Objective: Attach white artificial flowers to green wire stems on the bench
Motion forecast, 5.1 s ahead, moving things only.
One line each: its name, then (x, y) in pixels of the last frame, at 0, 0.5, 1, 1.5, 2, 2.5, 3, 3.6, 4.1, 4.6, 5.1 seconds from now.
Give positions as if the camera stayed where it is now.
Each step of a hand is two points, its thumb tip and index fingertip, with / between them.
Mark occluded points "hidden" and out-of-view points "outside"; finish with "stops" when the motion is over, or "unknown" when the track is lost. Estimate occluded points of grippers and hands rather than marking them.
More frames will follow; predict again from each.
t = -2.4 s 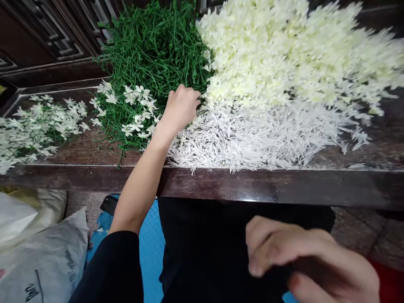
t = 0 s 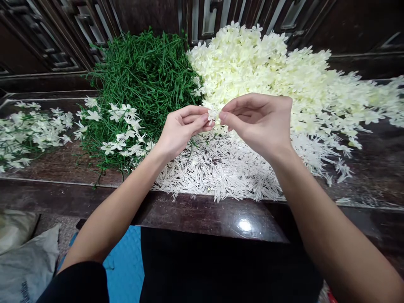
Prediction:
white artificial flower: (213, 116) (212, 119) (211, 121) (220, 123) (229, 117) (226, 119) (222, 120) (217, 125) (214, 126) (213, 127) (199, 106)
green wire stem: hidden hidden hidden hidden hidden (210, 123) (213, 121) (212, 125) (212, 127) (211, 127) (202, 116)
left hand: (207, 119)/(212, 113) (211, 123)/(214, 117) (210, 123)/(211, 116) (213, 131)/(213, 124) (210, 140)/(213, 136) (211, 130)/(210, 122) (208, 125)/(213, 122) (208, 123)/(210, 126) (208, 125)/(212, 130) (206, 126)/(210, 133) (201, 118)/(208, 121)
right hand: (218, 117)/(220, 116) (211, 127)/(214, 123) (204, 132)/(209, 110) (213, 126)/(219, 128) (225, 120)/(229, 122) (225, 122)/(228, 122) (217, 127)/(221, 126) (212, 128)/(215, 128) (213, 125)/(217, 131) (210, 129)/(213, 133) (210, 120)/(215, 119)

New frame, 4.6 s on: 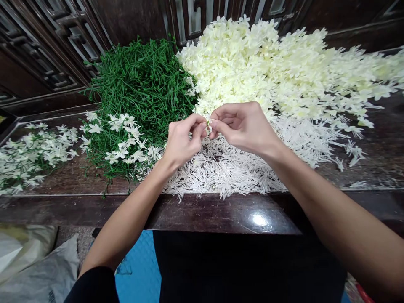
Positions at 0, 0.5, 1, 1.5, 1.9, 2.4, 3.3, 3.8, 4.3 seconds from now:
white artificial flower: (210, 125) (192, 106) (172, 84) (152, 97) (185, 108) (192, 120) (175, 114) (182, 114) (175, 112)
green wire stem: (207, 125) (197, 116) (184, 106) (163, 108) (174, 117) (186, 127) hidden hidden hidden
left hand: (202, 126)/(207, 132) (196, 118)/(203, 120) (175, 95)/(176, 98) (176, 101)/(167, 99) (196, 120)/(196, 120) (201, 130)/(204, 124) (198, 114)/(196, 112) (201, 117)/(205, 117) (198, 118)/(199, 117)
right hand: (207, 128)/(209, 131) (204, 119)/(210, 118) (185, 149)/(186, 115) (203, 141)/(199, 135) (204, 138)/(199, 134) (207, 123)/(202, 120) (208, 121)/(210, 118) (205, 120)/(203, 122) (209, 120)/(202, 129)

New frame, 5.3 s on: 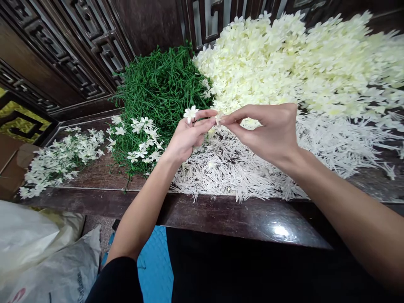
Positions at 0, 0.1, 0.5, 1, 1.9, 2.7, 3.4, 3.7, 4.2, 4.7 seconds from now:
white artificial flower: (191, 114) (189, 116) (199, 116) (206, 119) (207, 120) (197, 97) (198, 111) (187, 106) (199, 125) (194, 124)
white artificial flower: (218, 120) (219, 121) (221, 118) (223, 117) (221, 118) (229, 119) (231, 118) (219, 134) (230, 119) (230, 118)
left hand: (218, 118)/(218, 116) (219, 117)/(217, 119) (220, 117)/(217, 120) (225, 122)/(219, 124) (224, 120)/(219, 122) (212, 113)/(206, 107) (209, 111)/(209, 110) (197, 106)/(197, 101) (230, 128)/(226, 117) (219, 117)/(218, 118)
right hand: (229, 120)/(220, 130) (228, 120)/(219, 129) (211, 139)/(215, 104) (214, 124)/(221, 125) (222, 122)/(218, 121) (224, 120)/(225, 126) (225, 120)/(228, 122) (213, 141)/(216, 141) (220, 123)/(227, 128) (227, 116)/(226, 128)

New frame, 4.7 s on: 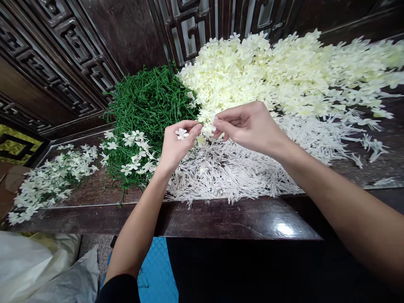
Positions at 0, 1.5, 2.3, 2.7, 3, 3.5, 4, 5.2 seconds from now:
white artificial flower: (182, 134) (188, 136) (188, 139) (187, 136) (189, 139) (188, 138) hidden (133, 102)
white artificial flower: (213, 127) (211, 133) (207, 133) (210, 131) (209, 131) (209, 129) hidden hidden
left hand: (203, 127)/(203, 127) (207, 126)/(206, 139) (209, 131)/(204, 144) (207, 126)/(205, 139) (208, 129)/(205, 142) (208, 129)/(207, 137) (157, 112)/(133, 96) (188, 117)/(184, 114)
right hand: (210, 126)/(210, 136) (211, 128)/(205, 134) (212, 132)/(203, 143) (211, 129)/(208, 133) (210, 131)/(207, 136) (209, 129)/(206, 132) (202, 154)/(196, 153) (236, 128)/(230, 123)

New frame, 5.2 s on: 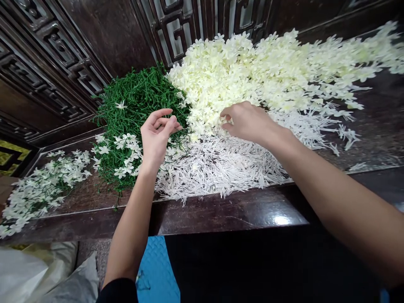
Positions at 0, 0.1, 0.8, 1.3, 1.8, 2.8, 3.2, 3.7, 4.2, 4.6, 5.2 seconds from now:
white artificial flower: hidden hidden (202, 129) (201, 133) (198, 130) (193, 132) (192, 130) (193, 130) (196, 130) stops
left hand: (177, 117)/(173, 114) (180, 120)/(180, 115) (198, 130)/(195, 129) (205, 137)/(202, 132) (203, 132)/(200, 130) (195, 126)/(193, 125) (193, 126)/(191, 124) (192, 126)/(191, 124) (195, 129)/(196, 127) (196, 129)/(196, 126) (200, 133)/(196, 128)
right hand: (226, 126)/(219, 121) (227, 125)/(218, 120) (213, 128)/(203, 127) (202, 133)/(199, 131) (201, 135)/(197, 126) (214, 145)/(200, 141) (216, 146)/(202, 145) (205, 143)/(199, 145) (199, 129)/(198, 128) (200, 126)/(197, 128) (199, 129)/(197, 135)

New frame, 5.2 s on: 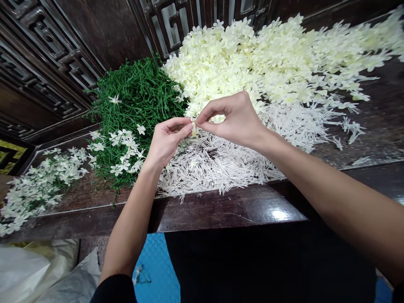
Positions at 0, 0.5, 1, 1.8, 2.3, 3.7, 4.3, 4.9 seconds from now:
white artificial flower: (194, 125) (195, 122) (198, 123) (205, 116) (203, 119) (197, 123) (196, 122) (169, 103)
green wire stem: hidden hidden hidden (197, 121) (196, 125) (196, 130) (197, 128) (177, 111)
left hand: (197, 128)/(193, 122) (198, 129)/(188, 119) (201, 131)/(190, 125) (194, 125)/(195, 121) (196, 124)/(196, 125) (197, 127)/(196, 134) (194, 125)/(197, 130) (183, 116)/(171, 111)
right hand: (196, 124)/(194, 130) (188, 136)/(194, 124) (188, 135)/(191, 126) (195, 124)/(204, 123) (196, 128)/(201, 127) (197, 129)/(199, 133) unknown

